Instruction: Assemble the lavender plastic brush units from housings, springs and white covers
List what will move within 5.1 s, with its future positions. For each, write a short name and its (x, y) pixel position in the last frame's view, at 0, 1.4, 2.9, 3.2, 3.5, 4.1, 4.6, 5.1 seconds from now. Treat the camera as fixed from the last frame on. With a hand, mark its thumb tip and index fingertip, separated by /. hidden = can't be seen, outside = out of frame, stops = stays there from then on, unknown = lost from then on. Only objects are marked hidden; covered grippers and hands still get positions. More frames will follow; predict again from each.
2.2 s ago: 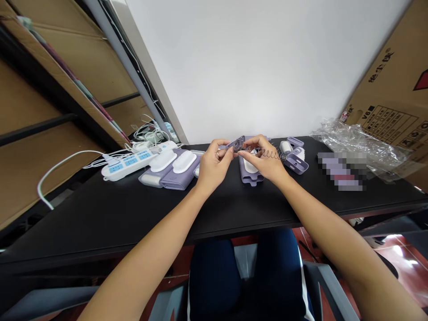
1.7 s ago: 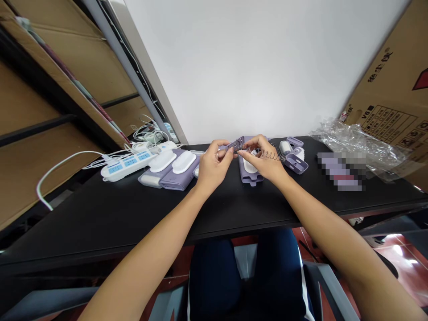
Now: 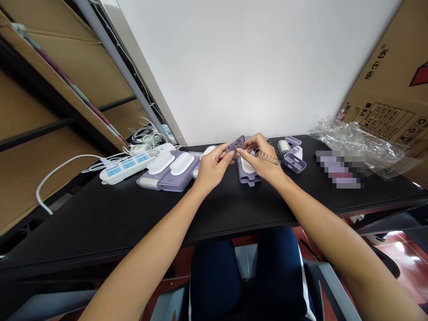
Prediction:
small lavender spring plate: (236, 144) (235, 144) (231, 149) (229, 149) (228, 150) (231, 150) (236, 150) (233, 152)
metal coil spring: (260, 155) (259, 156) (252, 162) (250, 163) (248, 165) (247, 165) (249, 158) (243, 151)
right hand: (238, 151)/(245, 148) (237, 152)/(245, 148) (237, 157)/(234, 148) (236, 158)/(233, 149) (236, 158)/(232, 150) (250, 154)/(233, 143) (244, 154)/(237, 142) (237, 157)/(233, 148)

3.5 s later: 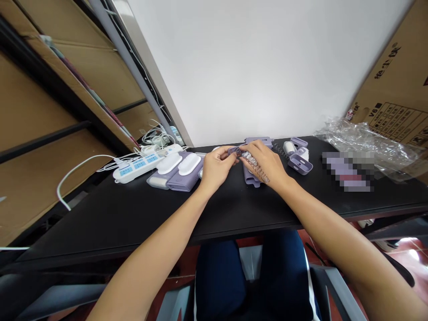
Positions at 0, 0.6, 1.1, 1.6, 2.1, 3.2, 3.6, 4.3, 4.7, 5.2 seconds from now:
small lavender spring plate: (234, 151) (237, 151) (242, 151) (239, 153) (242, 153) (231, 152) (227, 152) (242, 179) stops
metal coil spring: (253, 166) (253, 166) (255, 159) (249, 152) (242, 129) (239, 128) (226, 127) (251, 163) stops
lavender end cap: (300, 164) (300, 164) (300, 164) (300, 164) (300, 164) (300, 166) (298, 165) (272, 142) (267, 140) (264, 143)
left hand: (239, 153)/(239, 150) (235, 154)/(236, 150) (241, 152)/(240, 145) (241, 152)/(242, 147) (239, 150)/(241, 147) (236, 151)/(234, 147) (236, 148)/(228, 146) (251, 164)/(242, 180) stops
right hand: (242, 159)/(238, 151) (256, 155)/(239, 144) (250, 155)/(243, 143) (243, 157)/(239, 149) (246, 152)/(243, 148) (291, 148)/(295, 148) (288, 164)/(286, 153) (276, 136)/(278, 135) (272, 135)/(271, 137) (269, 137)/(266, 137)

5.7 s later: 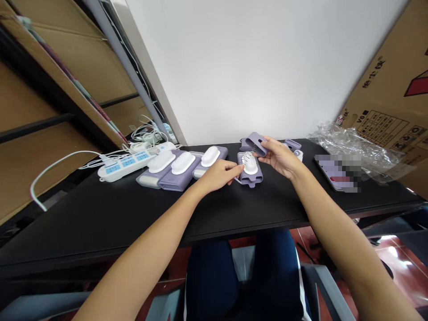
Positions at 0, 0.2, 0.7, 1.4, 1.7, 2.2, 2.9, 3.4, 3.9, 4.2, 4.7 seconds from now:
small lavender spring plate: (237, 180) (237, 180) (237, 180) (234, 180) (234, 182) (242, 127) (228, 142) (256, 113) (237, 136) (235, 136) hidden
metal coil spring: (246, 164) (246, 163) (246, 164) (243, 160) (244, 161) (257, 133) (244, 144) (268, 123) (253, 136) (253, 137) (253, 143)
lavender end cap: (257, 144) (254, 145) (258, 139) (248, 148) (254, 144) (277, 143) (266, 149) (285, 137) (276, 140) (277, 140) (270, 144)
lavender housing with white brush: (250, 169) (250, 169) (250, 169) (250, 169) (250, 169) (250, 169) (248, 168) (225, 142) (218, 137) (217, 137) (223, 138)
left hand: (245, 166)/(234, 180) (244, 166)/(234, 180) (245, 165)/(244, 171) (245, 162)/(241, 171) (247, 164)/(245, 168) (228, 144)/(236, 145) (236, 154)/(239, 159) (211, 140)/(213, 141) (202, 135)/(204, 139) (203, 135)/(200, 138) (215, 136)/(201, 134)
right hand: (260, 144)/(254, 138) (258, 145)/(252, 138) (261, 140)/(256, 131) (249, 152)/(242, 139) (252, 149)/(249, 133) (277, 129)/(270, 140) (266, 136)/(259, 145) (290, 124)/(278, 135) (278, 125)/(271, 138) (275, 128)/(272, 137) (266, 132)/(267, 141)

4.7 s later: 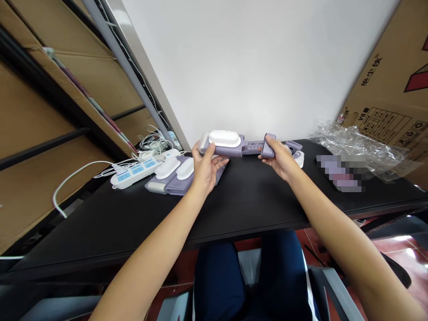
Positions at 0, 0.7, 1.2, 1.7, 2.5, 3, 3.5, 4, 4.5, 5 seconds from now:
lavender end cap: (268, 146) (267, 147) (260, 151) (259, 153) (260, 152) (258, 152) (260, 152) (247, 181) (244, 183) (243, 175)
lavender housing with white brush: (223, 144) (222, 143) (230, 147) (230, 146) (232, 146) (233, 147) (236, 148) (241, 164) (242, 170) (238, 164)
left hand: (216, 142)/(203, 140) (218, 142)/(200, 134) (228, 147)/(210, 135) (227, 147)/(209, 135) (229, 149)/(210, 134) (231, 150)/(211, 134) (231, 151)/(213, 135) (230, 151)/(216, 138) (235, 158)/(235, 150) (249, 177)/(252, 169)
right hand: (265, 135)/(267, 143) (265, 136)/(262, 143) (257, 140)/(257, 148) (257, 140)/(254, 148) (251, 149)/(255, 147) (261, 141)/(249, 145) (258, 144)/(249, 147) (246, 154)/(244, 151) (245, 161)/(243, 163) (251, 152)/(250, 141)

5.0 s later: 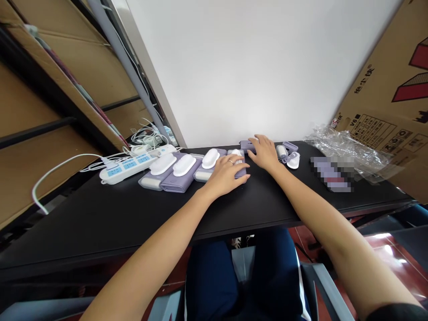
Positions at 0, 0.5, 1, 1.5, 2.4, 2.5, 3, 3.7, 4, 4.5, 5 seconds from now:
lavender end cap: (241, 174) (237, 172) (229, 178) (229, 178) (229, 178) (229, 178) (229, 178) (229, 178) (229, 178) (229, 178) hidden
lavender housing with keyhole slots: (251, 145) (256, 146) (222, 149) (217, 149) (216, 150) (215, 150) (216, 153) (227, 158) (226, 158) (226, 157) (226, 168)
white roller: (282, 152) (282, 152) (282, 152) (278, 150) (255, 162) (255, 162) (252, 147) (246, 140) (244, 141) (241, 144) (239, 146)
left hand: (247, 176)/(250, 168) (243, 169)/(245, 164) (224, 143)/(225, 147) (208, 138)/(211, 145) (207, 137)/(209, 145) (206, 137)/(209, 145) (208, 137)/(209, 142) (235, 160)/(229, 145) (238, 159)/(228, 145) (237, 159)/(227, 142) (235, 153)/(232, 145)
right hand: (249, 152)/(249, 141) (249, 152)/(257, 139) (232, 147)/(226, 136) (278, 151)/(281, 148) (267, 151)/(268, 150) (258, 152)/(262, 154) (249, 149)/(255, 150) (246, 137)/(248, 138) (244, 140)/(246, 140) (241, 144)/(240, 141) (238, 146)/(235, 137)

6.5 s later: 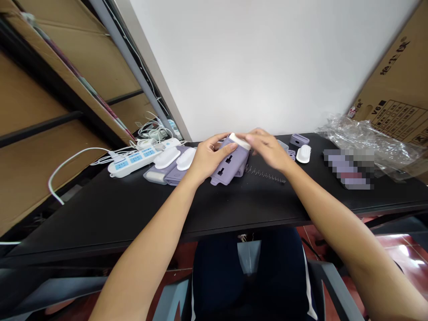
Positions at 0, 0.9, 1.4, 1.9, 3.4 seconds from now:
lavender housing with keyhole slots: (229, 163) (235, 161) (235, 163) (235, 164) (222, 145)
white roller: (240, 141) (243, 141) (241, 141) (241, 141) (217, 122)
translucent roller cover: (284, 145) (252, 134) (243, 138) (243, 138) (218, 120)
left hand: (237, 143)/(232, 134) (235, 140)/(238, 137) (237, 143)/(233, 132) (237, 143)/(233, 133) (210, 123)/(232, 132)
right hand: (249, 134)/(239, 141) (255, 135)/(254, 132) (246, 142)/(243, 137) (245, 144)/(242, 139) unknown

